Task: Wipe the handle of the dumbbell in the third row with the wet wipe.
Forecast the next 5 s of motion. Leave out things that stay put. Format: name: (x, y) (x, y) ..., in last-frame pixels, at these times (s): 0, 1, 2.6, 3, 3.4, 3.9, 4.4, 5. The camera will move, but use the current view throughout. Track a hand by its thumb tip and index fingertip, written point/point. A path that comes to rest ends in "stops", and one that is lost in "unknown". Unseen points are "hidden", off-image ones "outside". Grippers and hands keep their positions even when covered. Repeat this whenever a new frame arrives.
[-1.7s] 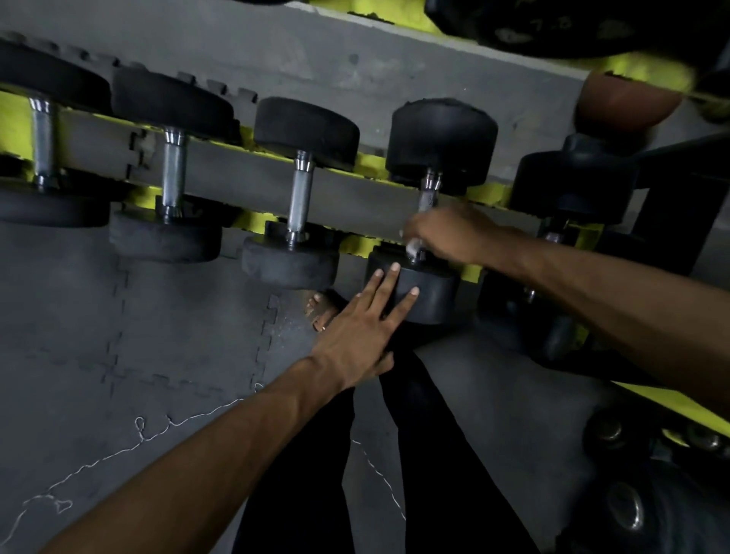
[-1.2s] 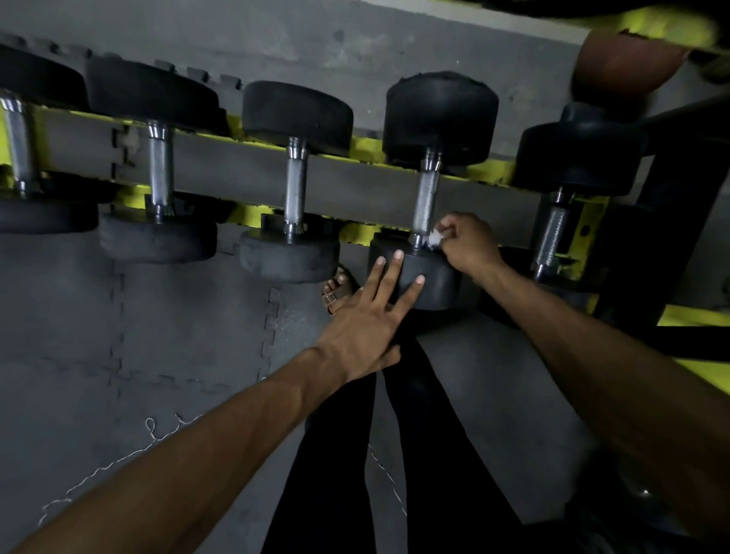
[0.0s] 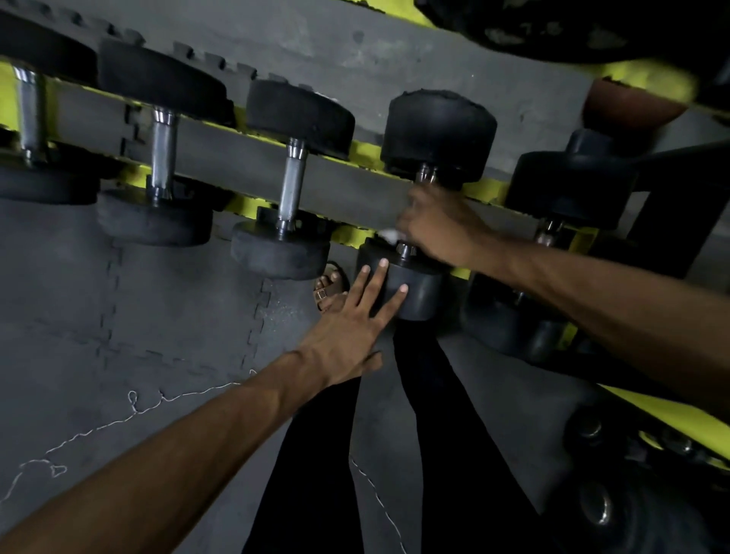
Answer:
white wet wipe: (391, 236) (409, 186) (404, 230) (406, 234) (408, 239) (411, 244) (409, 182) (425, 228)
left hand: (383, 352)/(402, 280) (399, 361)/(410, 277) (392, 365)/(411, 279) (393, 365)/(412, 279) (391, 369)/(410, 278) (388, 348)/(411, 276) (389, 368)/(409, 278) (393, 366)/(410, 278)
right hand: (414, 239)/(422, 243) (422, 207)/(411, 190) (410, 227)/(408, 226) unknown

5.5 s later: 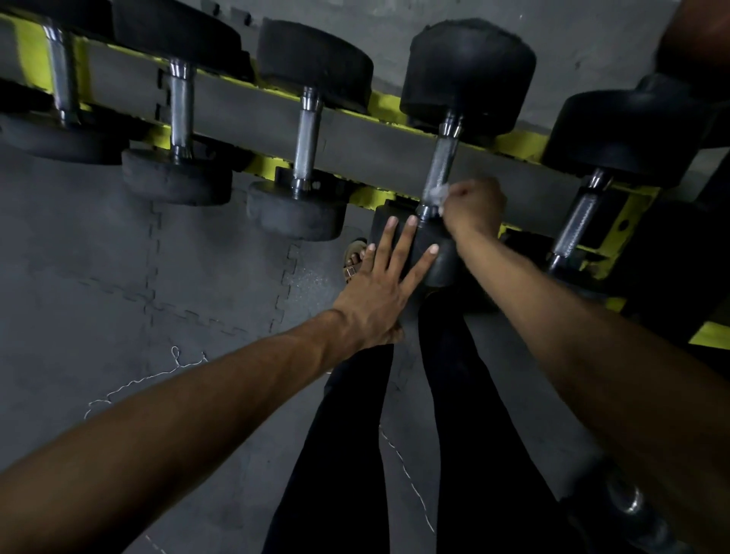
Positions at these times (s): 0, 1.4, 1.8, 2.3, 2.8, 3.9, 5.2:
white wet wipe: (438, 196) (413, 213) (434, 214) (430, 142) (428, 150) (423, 174) (447, 187)
right hand: (453, 195)/(450, 190) (424, 205)/(421, 209) (442, 215)/(442, 212) (454, 147)/(443, 133) (439, 152)/(438, 143) (432, 165)/(435, 163) (441, 199)/(430, 204)

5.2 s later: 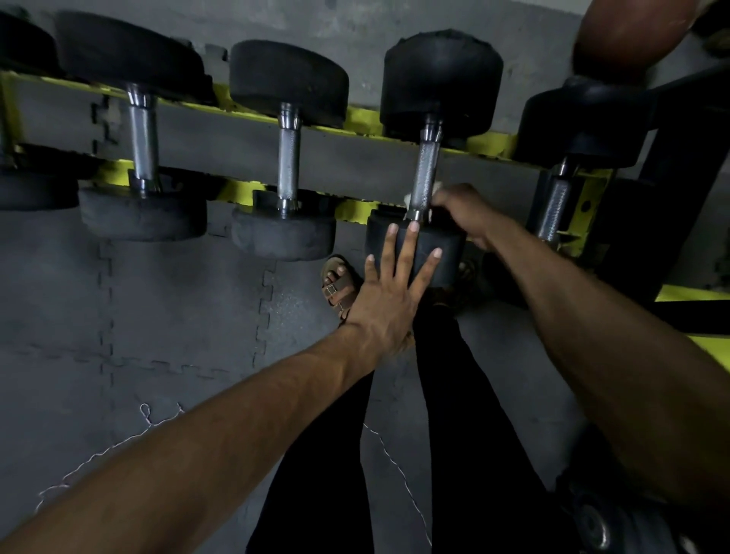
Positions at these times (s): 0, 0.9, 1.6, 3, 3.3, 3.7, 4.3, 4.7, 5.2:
white wet wipe: (435, 190) (414, 189) (535, 244) (538, 178) (562, 187) (538, 243) (552, 249) (550, 209) (544, 181)
left hand: (417, 323)/(432, 243) (424, 331)/(431, 242) (522, 342)/(539, 269) (538, 349)/(567, 267) (538, 354)/(567, 268) stops
right hand: (431, 202)/(419, 208) (428, 184)/(413, 176) (544, 242)/(531, 244) (564, 182)/(554, 164) (576, 191)/(572, 192) (554, 235)/(533, 222) (567, 235)/(545, 235) (568, 207)/(555, 201) (572, 181)/(552, 176)

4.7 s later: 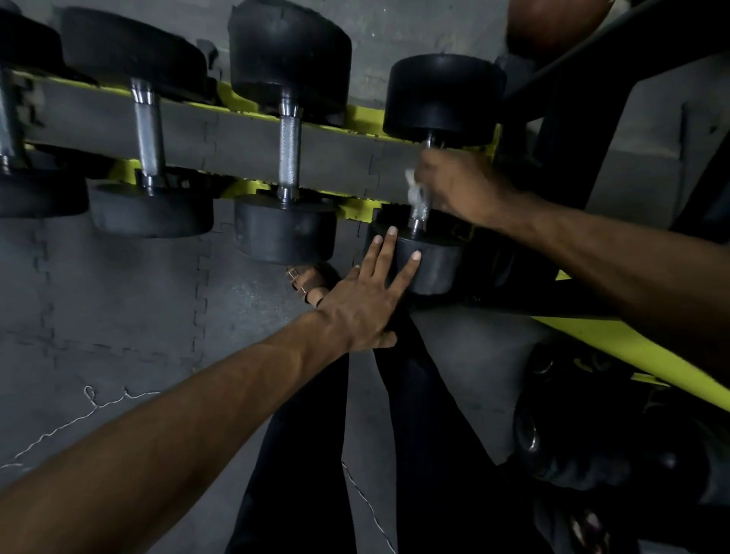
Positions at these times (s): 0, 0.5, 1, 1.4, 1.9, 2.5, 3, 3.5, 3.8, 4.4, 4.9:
white wet wipe: (413, 186) (418, 158) (441, 153) (407, 214) (409, 224) (428, 154) (411, 170) (441, 162) (430, 195) (418, 186) hidden
left hand: (393, 333)/(415, 247) (397, 335)/(416, 248) (391, 339)/(415, 247) (392, 341)/(417, 248) (391, 339)/(419, 248) (409, 330)/(420, 246) (403, 333)/(419, 246) (401, 342)/(418, 247) stops
right hand: (424, 184)/(422, 179) (444, 158)/(426, 154) (444, 160)/(442, 160) (408, 209)/(408, 199) (423, 212)/(414, 211) (437, 163)/(441, 161) (436, 172)/(415, 173) (449, 168)/(438, 168) (436, 194)/(430, 200) (430, 187)/(415, 169) (410, 218)/(411, 213)

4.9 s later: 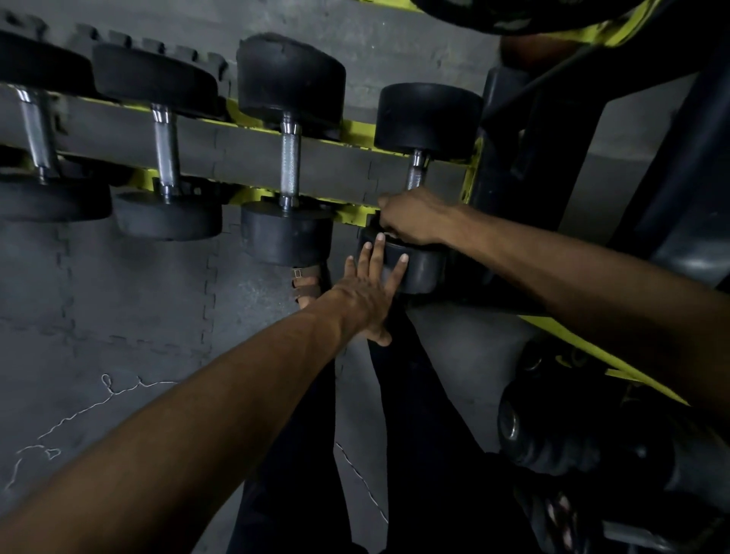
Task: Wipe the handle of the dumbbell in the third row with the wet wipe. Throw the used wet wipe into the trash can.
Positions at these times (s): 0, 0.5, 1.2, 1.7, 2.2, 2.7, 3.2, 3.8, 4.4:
white wet wipe: hidden hidden (415, 178) (388, 229) (170, 293) outside outside outside outside
left hand: (385, 341)/(401, 253) (384, 341)/(401, 253) (383, 342)/(400, 252) (389, 333)/(401, 250) (77, 397)/(71, 333) outside outside outside outside
right hand: (397, 226)/(399, 221) (421, 230)/(412, 226) (429, 184)/(426, 181) (390, 225)/(392, 221) (161, 272)/(162, 283) outside outside outside outside

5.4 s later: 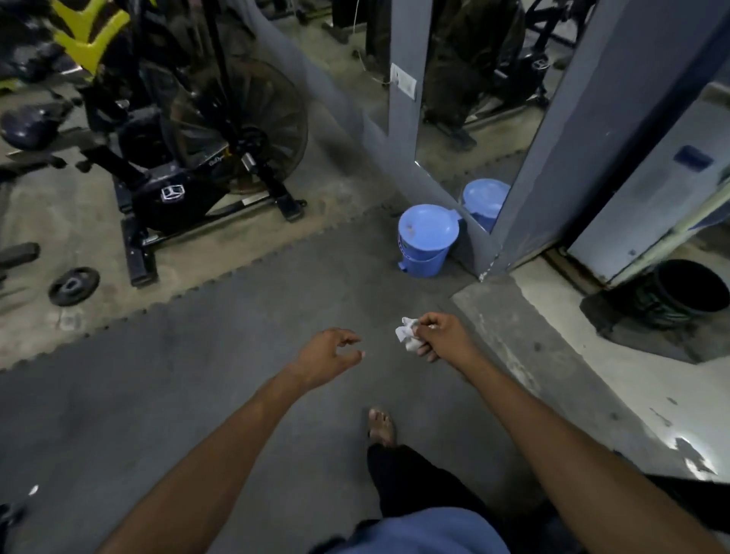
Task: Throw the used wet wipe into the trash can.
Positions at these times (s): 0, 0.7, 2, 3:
white wet wipe: (408, 334) (377, 181) (423, 125) (423, 160)
left hand: (361, 354)/(358, 341) (343, 176)/(345, 177) (401, 107)/(405, 112) (404, 115)/(408, 121)
right hand: (411, 328)/(414, 332) (382, 179)/(381, 180) (427, 124)/(421, 128) (421, 163)/(419, 166)

